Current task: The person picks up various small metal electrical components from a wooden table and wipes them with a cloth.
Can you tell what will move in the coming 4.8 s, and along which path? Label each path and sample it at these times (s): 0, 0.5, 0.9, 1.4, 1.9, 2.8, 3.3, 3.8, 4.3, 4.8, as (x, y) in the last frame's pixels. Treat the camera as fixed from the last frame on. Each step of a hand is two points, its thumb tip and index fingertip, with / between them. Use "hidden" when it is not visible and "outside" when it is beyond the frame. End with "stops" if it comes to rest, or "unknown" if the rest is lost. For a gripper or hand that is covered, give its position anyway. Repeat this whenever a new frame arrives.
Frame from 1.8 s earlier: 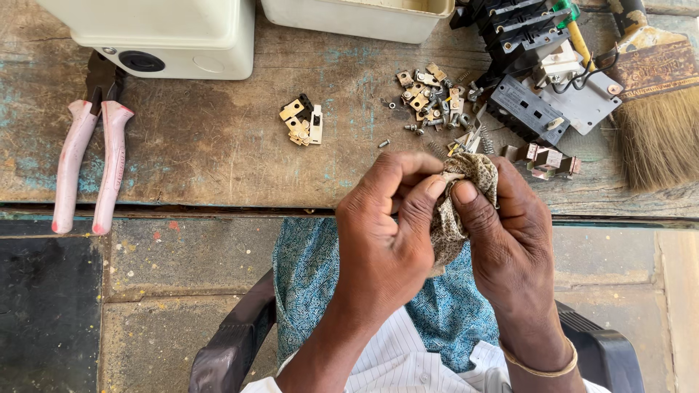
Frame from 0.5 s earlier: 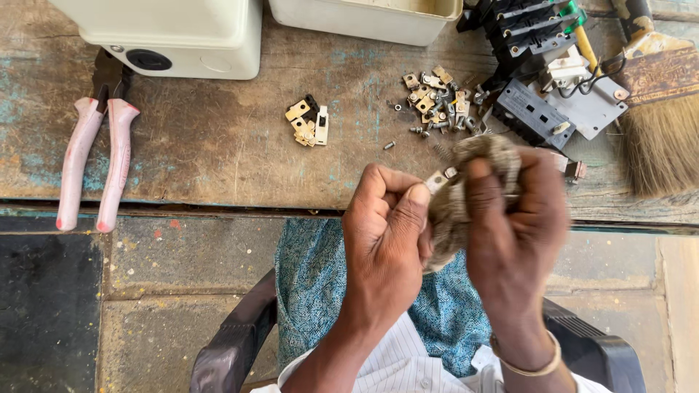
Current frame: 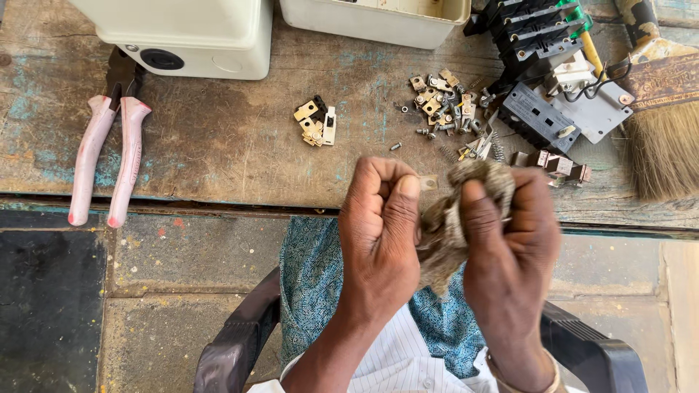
dirty beige cloth: (461, 216) (454, 220) (435, 237) (414, 232) (436, 216) (451, 242) (450, 252) (445, 247) (437, 246) (444, 237)
small brass contact plate: (425, 184) (417, 189) (402, 181) (400, 187) (409, 184) hidden hidden (439, 201) (365, 139) (350, 132)
left hand: (412, 178)/(416, 190) (402, 174)/(410, 187) (388, 166)/(394, 181) (384, 171)/(395, 183) (394, 169)/(403, 186) (421, 187)/(424, 207) (454, 219)/(452, 235) (424, 202)/(433, 196) (359, 145)/(368, 137) (391, 111)/(398, 91)
right hand: (461, 188)/(461, 194) (456, 194)/(466, 200) (425, 224)/(434, 233) (411, 226)/(416, 214) (421, 202)/(438, 191) (476, 207)/(471, 192) (470, 179)/(472, 172) (473, 200)/(473, 188) (464, 206)/(464, 193) (472, 201)/(469, 191)

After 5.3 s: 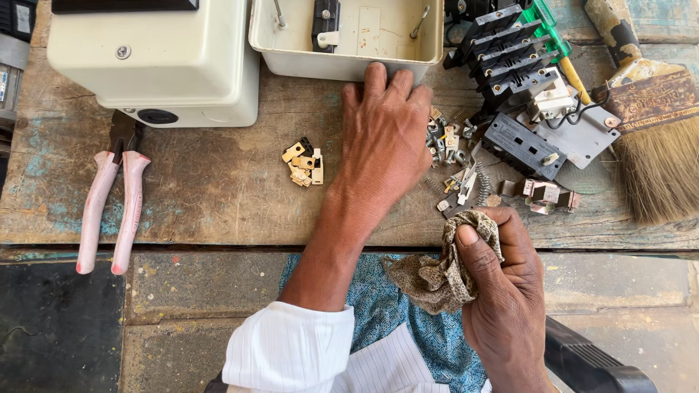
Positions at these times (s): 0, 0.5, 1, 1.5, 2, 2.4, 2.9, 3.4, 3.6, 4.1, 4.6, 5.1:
dirty beige cloth: (442, 267) (443, 262) (442, 229) (450, 219) (457, 219) (441, 230) (445, 229) (454, 232) (458, 217) (462, 223) (477, 229) (454, 216)
small brass contact plate: (313, 169) (299, 164) stops
small pale brass contact plate: (401, 144) (397, 165) (412, 185) (428, 206) (417, 216) (406, 208) (414, 217) (422, 227) (426, 231) (426, 230) (425, 229) hidden
left hand: (409, 128)/(419, 101) (381, 170)/(390, 173) (419, 228)/(421, 217) (420, 229)/(420, 208) (415, 226)/(421, 203) (402, 215)/(398, 213) (422, 228)/(410, 236) (417, 225)/(419, 235) (432, 242)/(420, 244) (425, 234)/(420, 227) (426, 239)/(419, 237) (432, 255)/(423, 246)
right hand: (472, 232)/(469, 221) (465, 226)/(470, 214) (438, 204)/(436, 209) (453, 191)/(455, 203) (440, 200)/(456, 202) (459, 222)/(458, 209) (424, 232)/(417, 217) (434, 226)/(428, 219) (448, 211)/(434, 212) (444, 218)/(437, 212) (530, 185)/(487, 196) (443, 210)/(446, 200)

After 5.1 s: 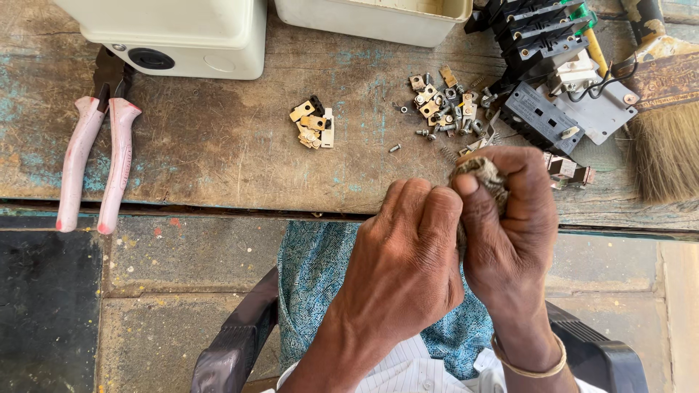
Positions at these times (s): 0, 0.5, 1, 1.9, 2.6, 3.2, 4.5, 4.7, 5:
dirty beige cloth: (481, 183) (485, 188) (486, 203) (467, 208) (451, 238) (442, 210) (435, 241) (438, 242) (508, 193)
small pale brass contact plate: hidden hidden hidden hidden (438, 193) hidden (310, 114) stops
left hand: (454, 224)/(446, 214) (451, 219)/(451, 208) (445, 206)/(439, 203) (439, 196)/(443, 196) (422, 191)/(425, 201) (421, 192)/(420, 203) (461, 64)/(453, 67) (454, 62)/(461, 57) (491, 154)/(505, 150)
right hand: (469, 176)/(472, 166) (470, 183)/(469, 176) (530, 171)/(518, 176) (454, 204)/(461, 167) (497, 187)/(487, 173) (443, 177)/(442, 191) (498, 203)/(495, 179) (509, 210)/(511, 183) (534, 176)/(549, 155)

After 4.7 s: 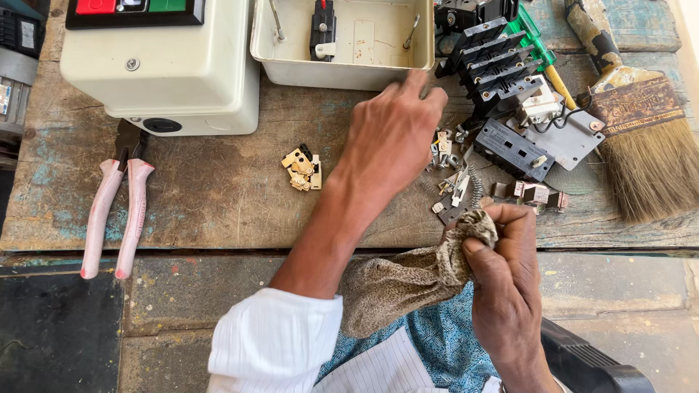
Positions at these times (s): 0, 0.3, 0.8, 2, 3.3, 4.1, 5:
dirty beige cloth: (415, 275) (459, 228) (462, 217) (424, 256) (421, 235) (428, 242) (401, 217)
small golden brass contact plate: hidden hidden (438, 213) (401, 207) (404, 222) (409, 225) hidden
left hand: (419, 111)/(425, 106) (447, 193)/(459, 189) (426, 211)/(420, 178) (395, 213)/(402, 198) (384, 221)/(388, 223) (393, 223)/(404, 232) (393, 230)/(393, 240)
right hand: (476, 241)/(477, 216) (479, 212)/(490, 193) (482, 167)/(490, 170) (449, 216)/(448, 206) (421, 235)/(426, 211) (439, 221)/(437, 215) (410, 213)/(408, 207)

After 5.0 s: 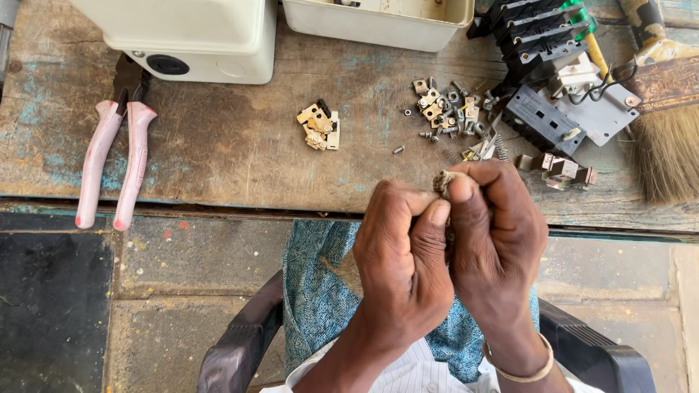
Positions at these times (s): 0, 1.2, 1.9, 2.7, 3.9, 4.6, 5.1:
dirty beige cloth: (444, 186) (456, 218) (459, 213) (493, 194) (472, 214) (473, 219) (488, 219)
small golden brass contact plate: hidden (428, 181) (438, 190) (456, 209) (374, 145) hidden hidden
left hand: (437, 198)/(434, 210) (431, 187)/(437, 183) (434, 213)/(446, 129) (448, 221)/(447, 164) (370, 157)/(381, 129) (400, 106)/(417, 85) (416, 101)/(441, 75)
right hand: (457, 181)/(452, 176) (463, 202)/(481, 186) (441, 194)/(445, 187) (513, 136)/(502, 143) (480, 187)/(485, 189) (469, 198)/(478, 184) (486, 200)/(493, 186)

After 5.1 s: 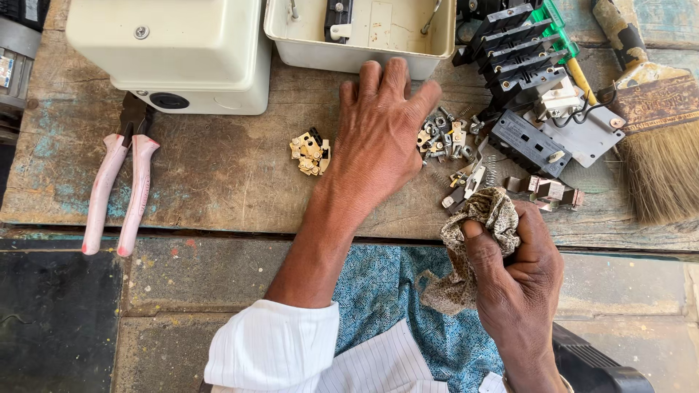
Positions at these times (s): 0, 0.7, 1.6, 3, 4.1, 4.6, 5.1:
dirty beige cloth: (472, 246) (471, 177) (467, 200) (465, 210) (457, 227) (428, 221) (415, 250)
small brass contact plate with hole: hidden hidden hidden (434, 205) (417, 202) (404, 204) (399, 211)
left hand: (402, 131)/(425, 107) (438, 194)/(445, 166) (429, 211)/(435, 188) (430, 218)/(436, 216) (418, 207)/(423, 181) (405, 197)/(409, 193) (394, 191)/(397, 193)
right hand: (469, 227)/(476, 213) (465, 167)/(473, 171) (452, 183)/(462, 182) (456, 190)/(460, 188) (492, 207)/(497, 189) (422, 202)/(428, 188) (415, 232)/(416, 220)

